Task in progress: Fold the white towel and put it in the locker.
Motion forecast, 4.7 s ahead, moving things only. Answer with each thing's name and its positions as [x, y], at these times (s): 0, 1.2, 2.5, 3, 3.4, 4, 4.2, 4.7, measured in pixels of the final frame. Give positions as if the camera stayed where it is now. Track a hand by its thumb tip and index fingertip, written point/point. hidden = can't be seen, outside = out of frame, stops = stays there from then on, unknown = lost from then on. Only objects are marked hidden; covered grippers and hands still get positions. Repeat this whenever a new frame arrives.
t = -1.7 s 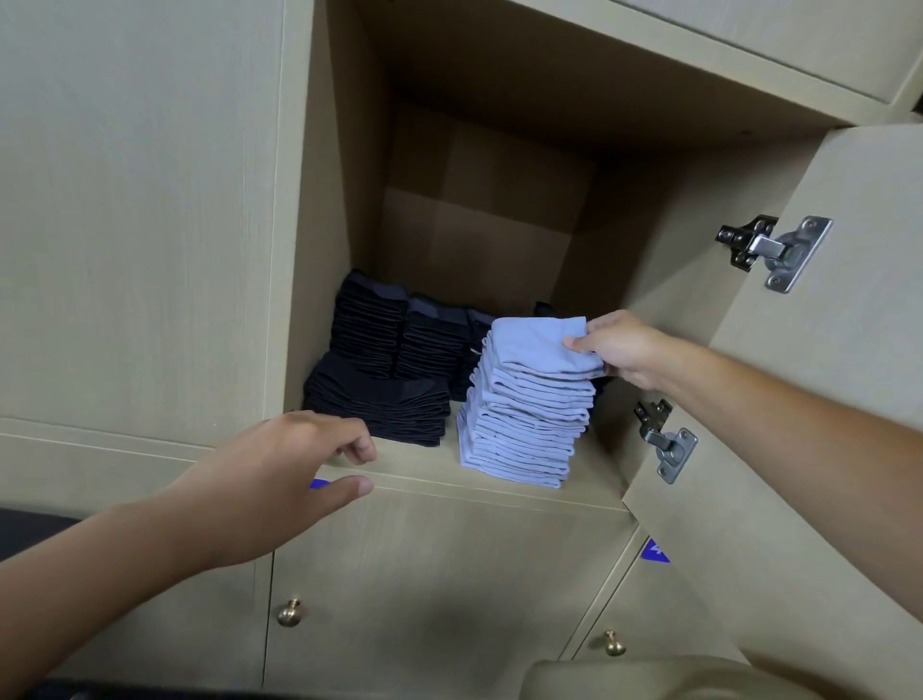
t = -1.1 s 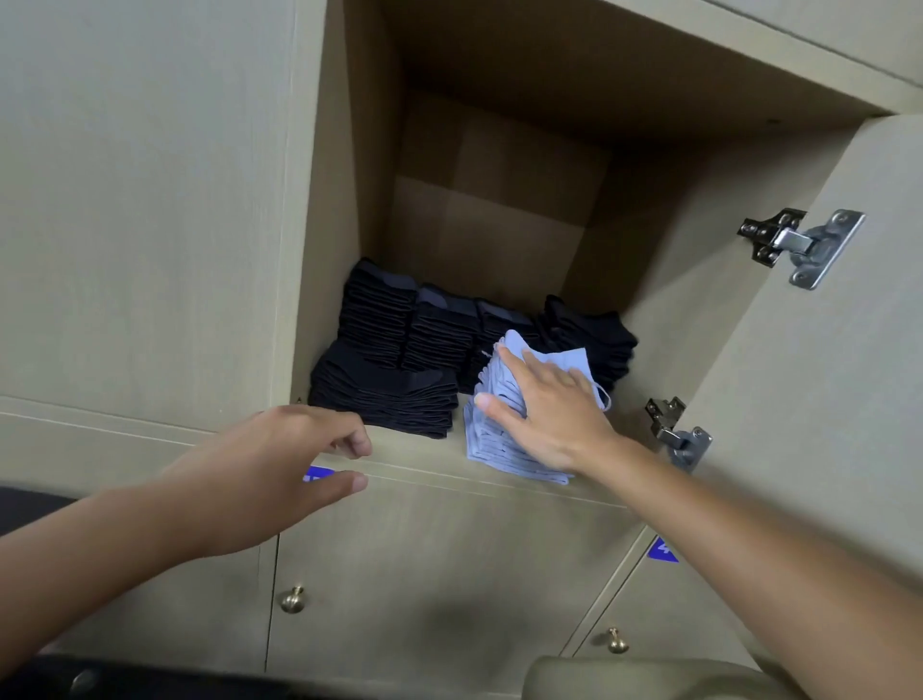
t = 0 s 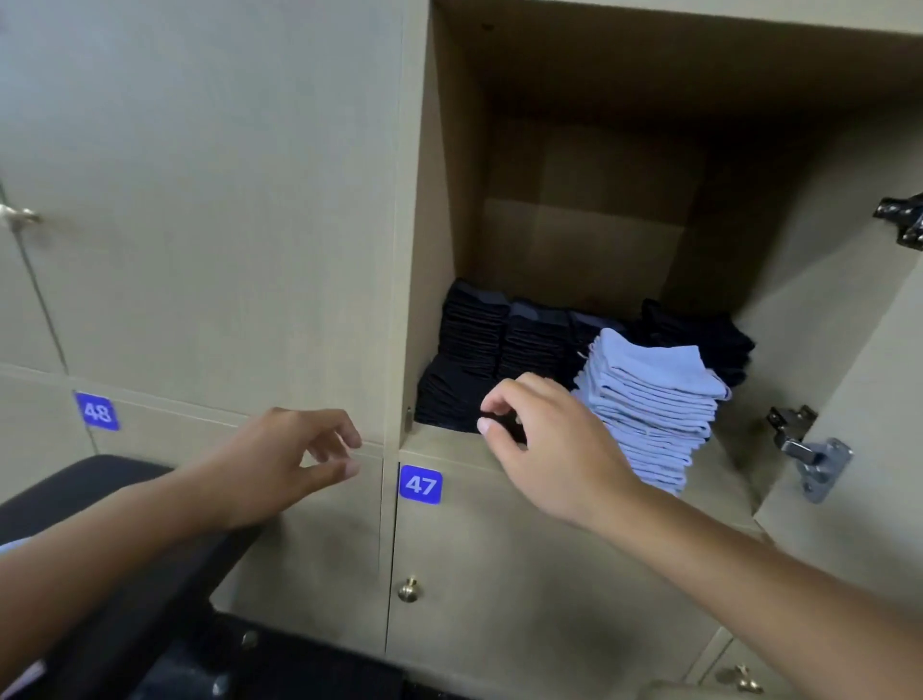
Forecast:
white towel: hidden [10, 602] [321, 462] [318, 479] [345, 496] [393, 498] [411, 489] [439, 467]
left hand: [358, 467]/[359, 454] [70, 620]/[70, 539] [315, 472]/[313, 446] [322, 450]/[327, 461] [283, 450]/[265, 456] [325, 448]/[301, 452] [375, 445]/[352, 447] [424, 398]/[427, 434]
right hand: [486, 413]/[487, 412] [290, 540]/[291, 513] [338, 444]/[318, 455] [319, 485]/[332, 463] [419, 466]/[418, 475] [445, 449]/[447, 468] [432, 447]/[437, 469] [438, 413]/[439, 448]

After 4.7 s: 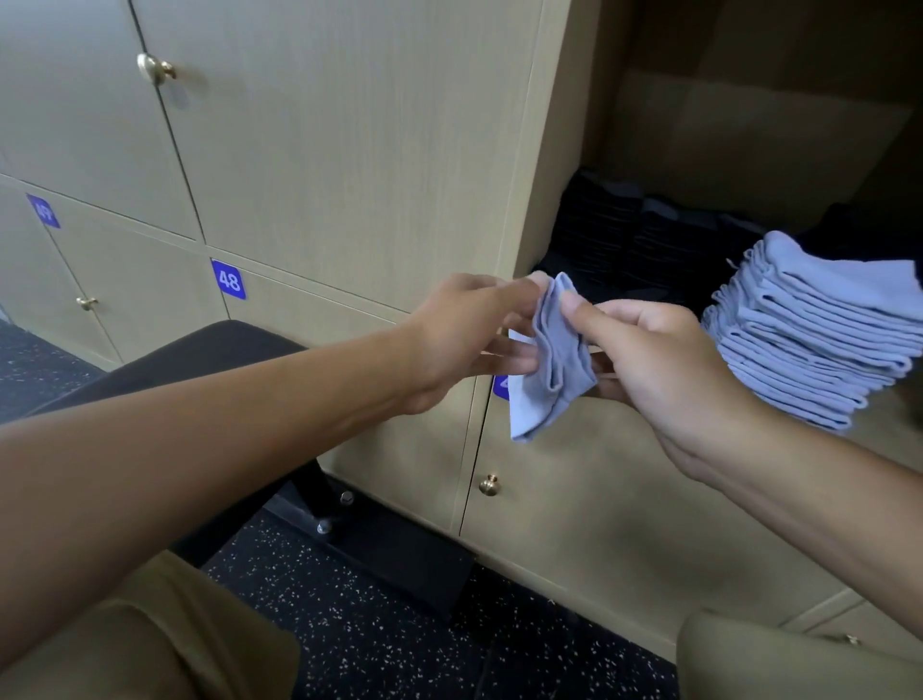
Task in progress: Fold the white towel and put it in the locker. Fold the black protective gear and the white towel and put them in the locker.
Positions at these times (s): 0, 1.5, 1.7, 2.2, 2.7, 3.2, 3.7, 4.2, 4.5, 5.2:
white towel: [549, 358] [654, 297] [663, 272] [731, 274] [855, 202] [866, 247] [831, 276] [824, 283] [849, 259] [842, 258]
left hand: [542, 280]/[539, 321] [622, 253]/[620, 247] [627, 248]/[621, 238] [656, 271]/[651, 251] [776, 206]/[807, 176] [829, 234]/[815, 223] [817, 271]/[778, 251] [813, 279]/[769, 261] [811, 241]/[784, 236] [676, 244]/[667, 249]
right hand: [558, 296]/[552, 339] [683, 285]/[696, 254] [703, 291]/[722, 252] [819, 217]/[882, 206] [891, 220]/[897, 186] [914, 248]/outside [883, 275]/[869, 271] [852, 292]/[869, 275] [891, 259]/[903, 244] [740, 294]/[742, 279]

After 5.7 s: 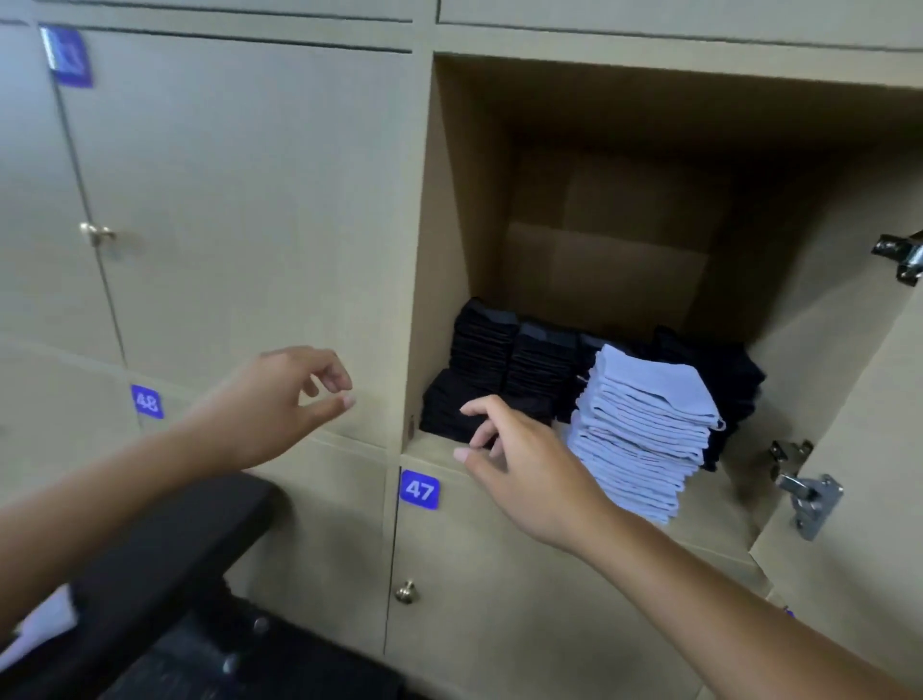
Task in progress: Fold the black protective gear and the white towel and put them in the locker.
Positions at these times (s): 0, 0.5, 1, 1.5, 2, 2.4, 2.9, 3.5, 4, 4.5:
white towel: [43, 623] [43, 623] [43, 623] [34, 613] outside outside [201, 451] [354, 453] [414, 469] [414, 484]
black protective wrap: hidden outside outside outside outside outside [146, 392] [375, 384] [460, 397] [459, 406]
black protective wrap: hidden outside outside outside outside outside [128, 412] [336, 415] [397, 407] [380, 413]
left hand: [355, 396]/[345, 400] [243, 436]/[236, 437] outside/[20, 533] outside/[13, 571] outside outside [172, 432]/[184, 434] [297, 340]/[355, 373] [366, 398]/[355, 366] [392, 425]/[415, 430]
right hand: [457, 444]/[458, 407] [336, 498]/[332, 462] [279, 541]/[277, 504] [272, 556]/[265, 520] [235, 563]/[228, 528] [205, 543]/[199, 509] [178, 474]/[197, 429] [333, 387]/[354, 385] [428, 417]/[425, 395] [433, 404]/[422, 405]

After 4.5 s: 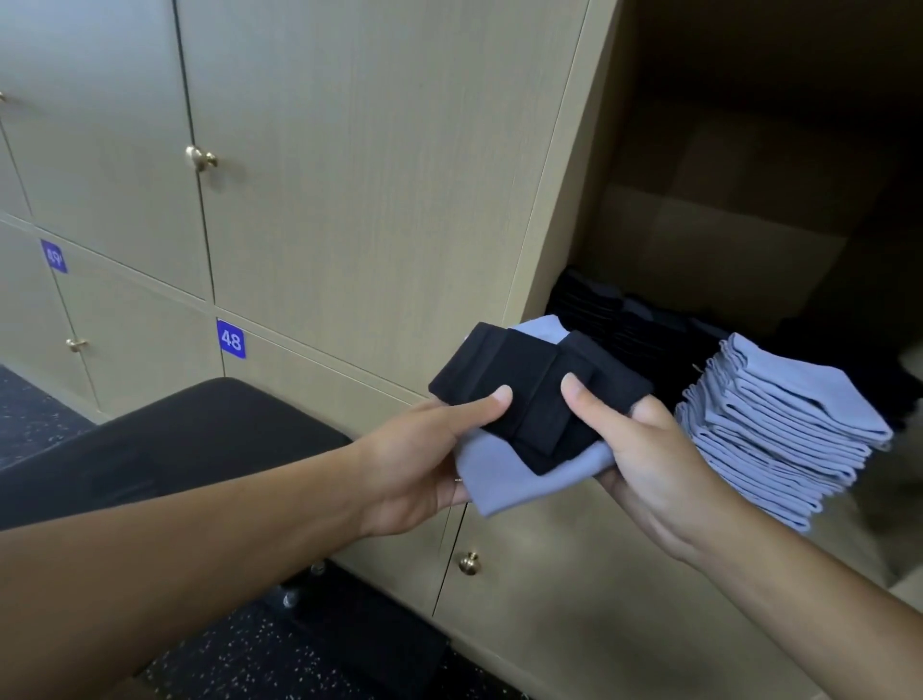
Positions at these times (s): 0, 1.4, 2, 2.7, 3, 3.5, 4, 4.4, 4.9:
white towel: [516, 462] [505, 483] [566, 488] [530, 477] [527, 479] [524, 490] [524, 495] [519, 496] [526, 482]
black protective wrap: [598, 387] [651, 369] [638, 390] [670, 347] [706, 282] [662, 285] [653, 298] stops
black protective wrap: [502, 384] [511, 408] [547, 388] [556, 400] [556, 402] [557, 415] [559, 421] [554, 421] [547, 407]
left hand: [514, 398]/[529, 406] [505, 405]/[507, 428] [558, 418]/[555, 438] [537, 391]/[544, 401] [540, 392]/[551, 398] [544, 407]/[551, 418] [547, 411]/[551, 423] [544, 409]/[550, 419] [537, 393]/[541, 396]
right hand: [563, 381]/[543, 379] [647, 377]/[672, 342] [626, 402]/[666, 344] [675, 340]/[688, 320] [732, 283]/[721, 264] [696, 290]/[679, 274] [672, 302]/[686, 297] [669, 297]/[697, 295] [594, 358]/[597, 359]

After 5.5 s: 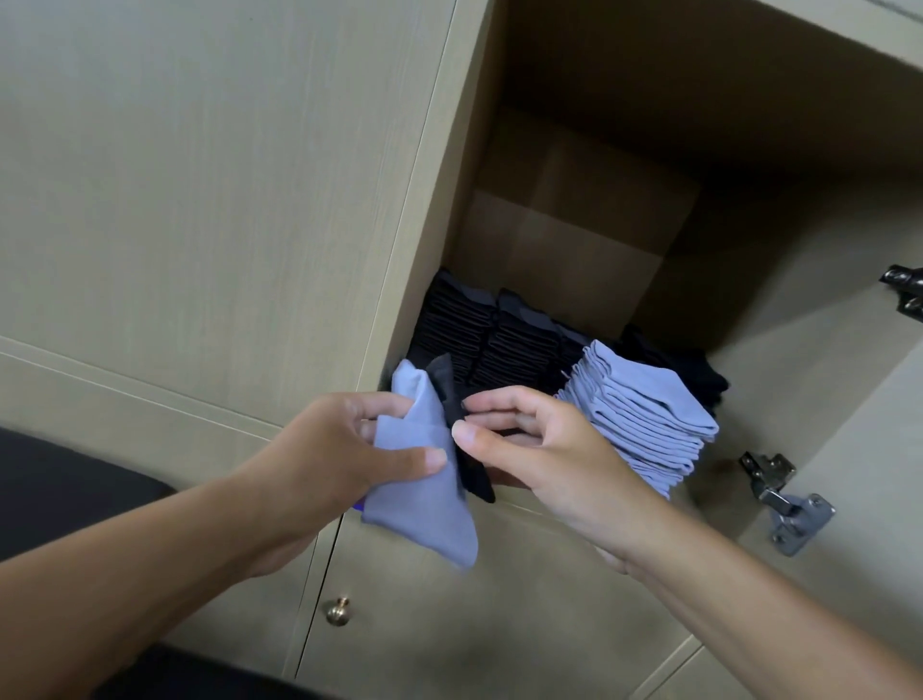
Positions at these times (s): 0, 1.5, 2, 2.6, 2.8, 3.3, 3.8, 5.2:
white towel: [421, 476] [432, 538] [437, 497] [463, 463] [466, 478] [465, 486] [465, 487] [413, 550]
black protective wrap: [461, 430] [531, 494] [481, 423] [549, 354] [591, 312] [615, 294] [589, 328] [598, 337]
left hand: [448, 469]/[434, 433] [508, 426]/[443, 479] [447, 388]/[435, 434] [478, 404]/[473, 415] [498, 421]/[485, 414] [484, 442]/[487, 430] [483, 445]/[489, 432] [438, 506]/[432, 484]
right hand: [460, 427]/[462, 401] [510, 435]/[509, 391] [532, 410]/[551, 370] [594, 351]/[573, 328] [633, 311]/[614, 292] [640, 298]/[629, 276] [613, 324]/[599, 313] [478, 457]/[443, 462]

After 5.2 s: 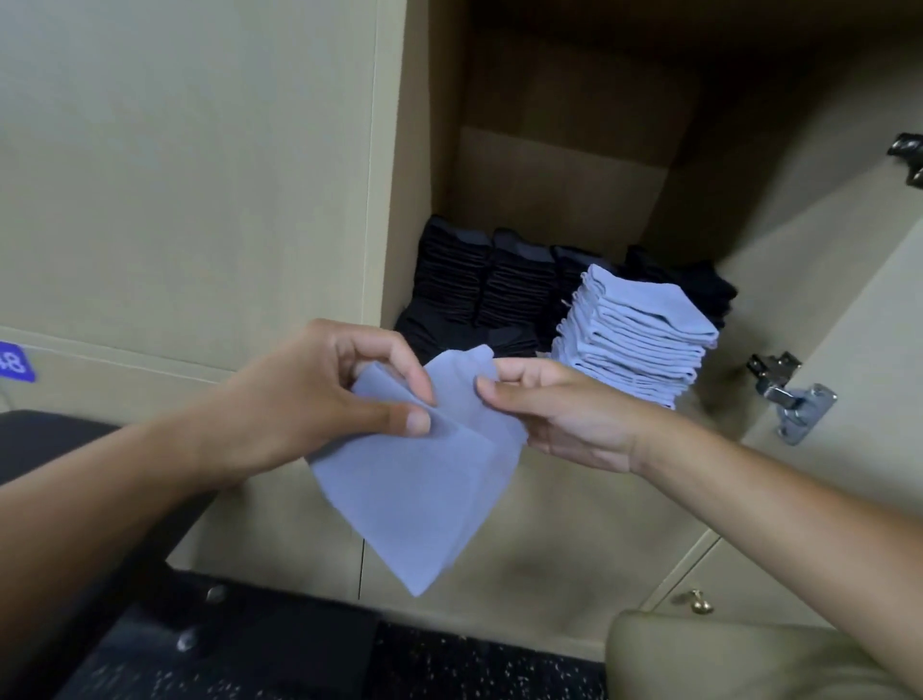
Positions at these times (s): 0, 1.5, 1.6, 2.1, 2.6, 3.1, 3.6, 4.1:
white towel: [423, 469] [406, 342] [406, 349] [420, 310] [463, 389] [494, 387] [519, 392] [512, 397]
left hand: [432, 425]/[426, 408] [255, 305]/[250, 318] [261, 302]/[249, 316] [259, 274]/[287, 263] [431, 308]/[433, 319] [474, 319]/[498, 321] [478, 322]/[477, 337] [512, 332]/[472, 306]
right hand: [476, 386]/[447, 396] [525, 352]/[519, 370] [525, 347]/[513, 361] [566, 291]/[535, 288] [502, 291]/[479, 305] [509, 292]/[472, 303] [567, 254]/[517, 274] [528, 338]/[526, 317]

